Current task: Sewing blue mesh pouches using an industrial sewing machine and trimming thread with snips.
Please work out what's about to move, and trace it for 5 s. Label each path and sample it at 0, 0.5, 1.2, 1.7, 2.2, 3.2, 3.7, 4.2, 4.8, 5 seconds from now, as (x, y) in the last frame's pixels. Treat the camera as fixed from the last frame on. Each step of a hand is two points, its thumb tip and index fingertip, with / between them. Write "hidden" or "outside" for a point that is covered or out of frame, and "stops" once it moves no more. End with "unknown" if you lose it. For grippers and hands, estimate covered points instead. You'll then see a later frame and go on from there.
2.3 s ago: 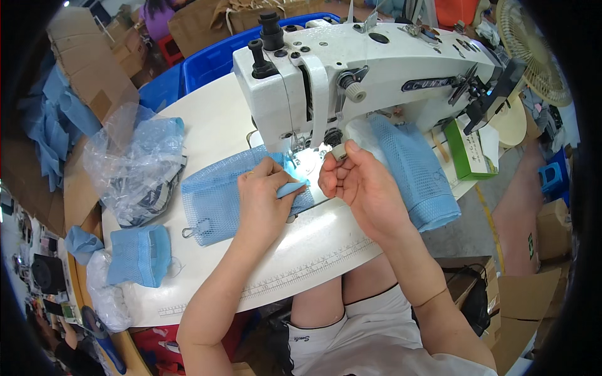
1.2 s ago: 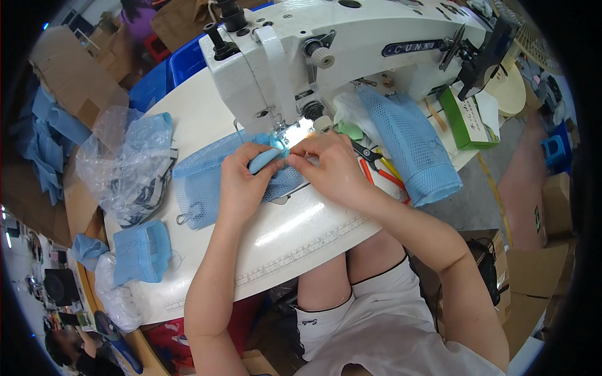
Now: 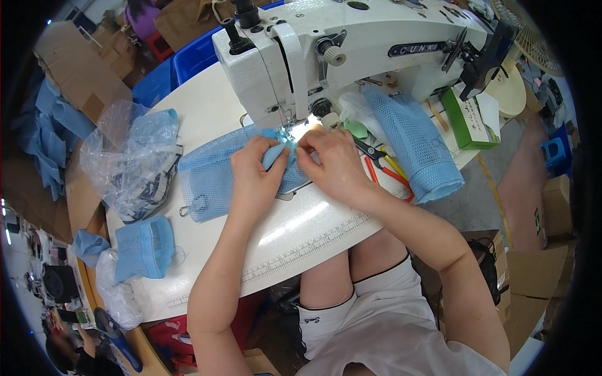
left hand: (286, 154)/(280, 151) (284, 161)/(282, 151) (276, 179)/(285, 165) (269, 187)/(288, 170) (266, 189)/(290, 164) (271, 180)/(287, 160) (269, 185)/(290, 165) (271, 176)/(282, 160) (281, 172)/(280, 159) (281, 178)/(285, 161)
right hand: (301, 154)/(301, 150) (302, 154)/(298, 146) (309, 166)/(302, 159) (323, 181)/(311, 170) (318, 196)/(299, 179) (317, 188)/(310, 168) (317, 192)/(313, 176) (313, 191)/(307, 170) (315, 191)/(304, 165) (315, 189)/(307, 164)

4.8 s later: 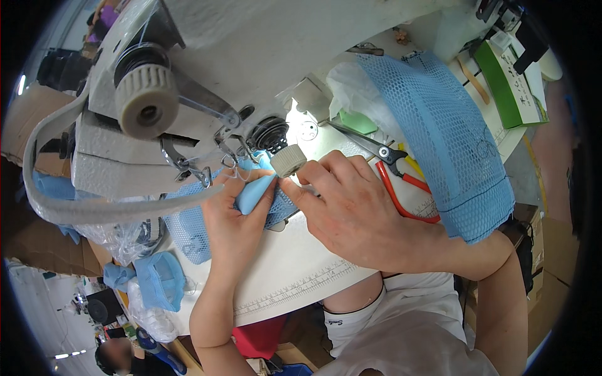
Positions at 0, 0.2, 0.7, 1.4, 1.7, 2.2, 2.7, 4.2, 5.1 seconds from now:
blue mesh pouch with fabric trim and metal clip: (196, 224) (194, 223) (197, 219) (195, 215) (199, 213) (196, 205) (191, 205) (217, 194) (213, 213)
left hand: (271, 188)/(266, 173) (273, 195)/(272, 175) (268, 211)/(286, 180) (259, 214)/(284, 183) (259, 210)/(283, 178) (253, 200)/(275, 169) (250, 192)/(262, 168) (280, 222)/(261, 214) (282, 200)/(282, 182)
right hand: (316, 207)/(294, 180) (315, 206)/(298, 178) (318, 211)/(296, 196) (324, 209)/(303, 194) (323, 204)/(302, 186) (319, 197)/(298, 172) (314, 191)/(290, 168) (297, 203)/(289, 189) (315, 204)/(305, 199)

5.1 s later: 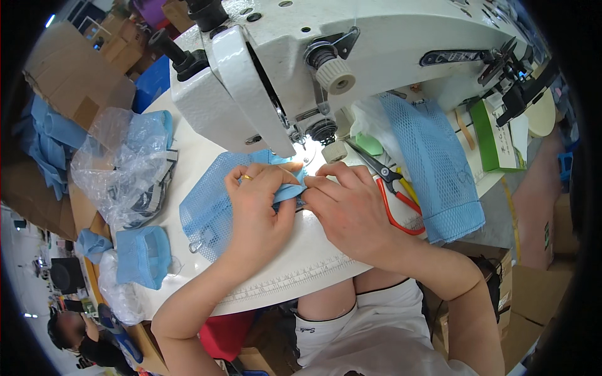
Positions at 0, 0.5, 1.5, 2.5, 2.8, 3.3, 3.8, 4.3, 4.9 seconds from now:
blue mesh pouch with fabric trim and metal clip: (224, 196) (219, 192) (203, 181) (237, 194) (227, 197) (219, 190) stops
left hand: (290, 197)/(295, 181) (277, 201)/(298, 180) (281, 191)/(275, 161) (283, 224)/(283, 217) (295, 220)/(292, 205) (272, 212)/(281, 201) (276, 219)/(282, 208) (270, 213)/(297, 183) (270, 214)/(298, 180)
right hand: (317, 207)/(310, 200) (318, 215)/(305, 201) (316, 208)/(303, 188) (310, 216)/(305, 203) (314, 217)/(308, 207) (305, 215)/(306, 201) (301, 216)/(304, 205) (309, 213)/(309, 208) (312, 219)/(310, 212)

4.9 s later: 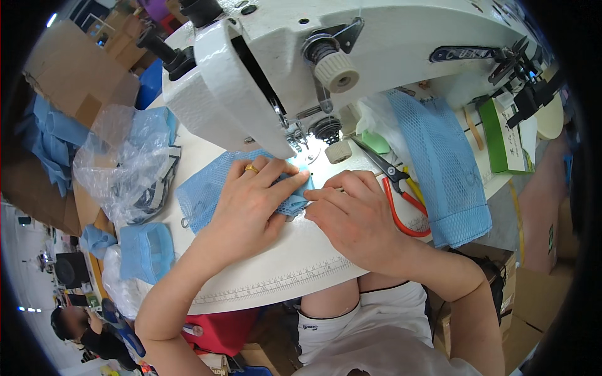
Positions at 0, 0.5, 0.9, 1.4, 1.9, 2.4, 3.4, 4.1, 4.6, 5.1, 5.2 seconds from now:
blue mesh pouch with fabric trim and metal clip: (220, 185) (219, 183) (236, 177) (237, 179) (243, 177) (235, 187) (225, 184) (242, 199) (237, 191) stops
left hand: (273, 212)/(303, 177) (273, 205)/(299, 174) (261, 206)/(269, 186) (292, 222)/(288, 214) (280, 225)/(286, 209) (293, 222)/(302, 204) (265, 212)/(293, 194) (301, 237)/(307, 221) (297, 242)/(289, 211) (309, 243)/(296, 195) (307, 244)/(296, 198)
right hand: (317, 218)/(314, 210) (318, 212)/(319, 207) (319, 211)/(313, 201) (310, 212)/(304, 197) (313, 224)/(312, 212) (318, 212)/(317, 203) (318, 216)/(312, 201) (312, 226)/(308, 208) (320, 237)/(312, 222) (325, 237)/(324, 223) (325, 237)/(322, 225)

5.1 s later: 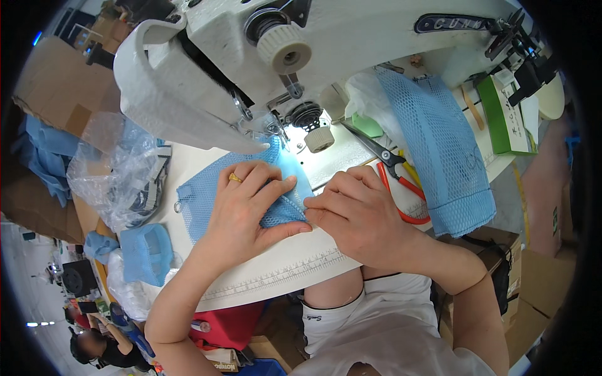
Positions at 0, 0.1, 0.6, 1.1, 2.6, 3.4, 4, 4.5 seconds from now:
blue mesh pouch with fabric trim and metal clip: (230, 186) (228, 187) (230, 189) (239, 189) (224, 192) (218, 190) (224, 187) (228, 189)
left hand: (304, 234)/(287, 186) (302, 235)/(287, 190) (293, 229)/(296, 205) (289, 222)/(286, 212) (306, 213)/(300, 181) (299, 206)/(290, 179) (304, 231)/(294, 193) (294, 214)/(288, 198)
right hand: (319, 228)/(317, 214) (319, 228)/(315, 215) (322, 227)/(309, 216) (328, 200)/(317, 181) (321, 221)/(318, 214) (327, 216)/(314, 201) (321, 225)/(314, 212) (318, 221)/(307, 206)

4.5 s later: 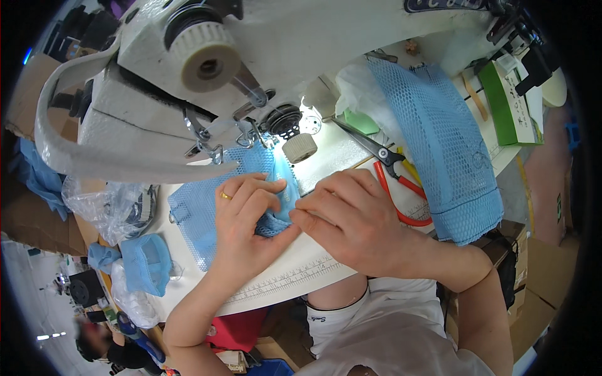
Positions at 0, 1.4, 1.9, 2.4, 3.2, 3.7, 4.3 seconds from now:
blue mesh pouch with fabric trim and metal clip: (218, 197) (213, 195) (212, 200) (217, 208) (214, 210) (212, 206) (205, 198)
left hand: (290, 219)/(281, 202) (286, 229)/(271, 222) (281, 190)/(282, 181) (292, 196)/(290, 178) (288, 199)/(293, 179) (290, 194)/(288, 175) (278, 181)/(278, 166)
right hand: (314, 227)/(301, 212) (308, 225)/(293, 209) (308, 212)/(301, 206) (319, 221)/(311, 215) (322, 221)/(315, 212) (322, 217)/(314, 206) (321, 207)/(301, 193)

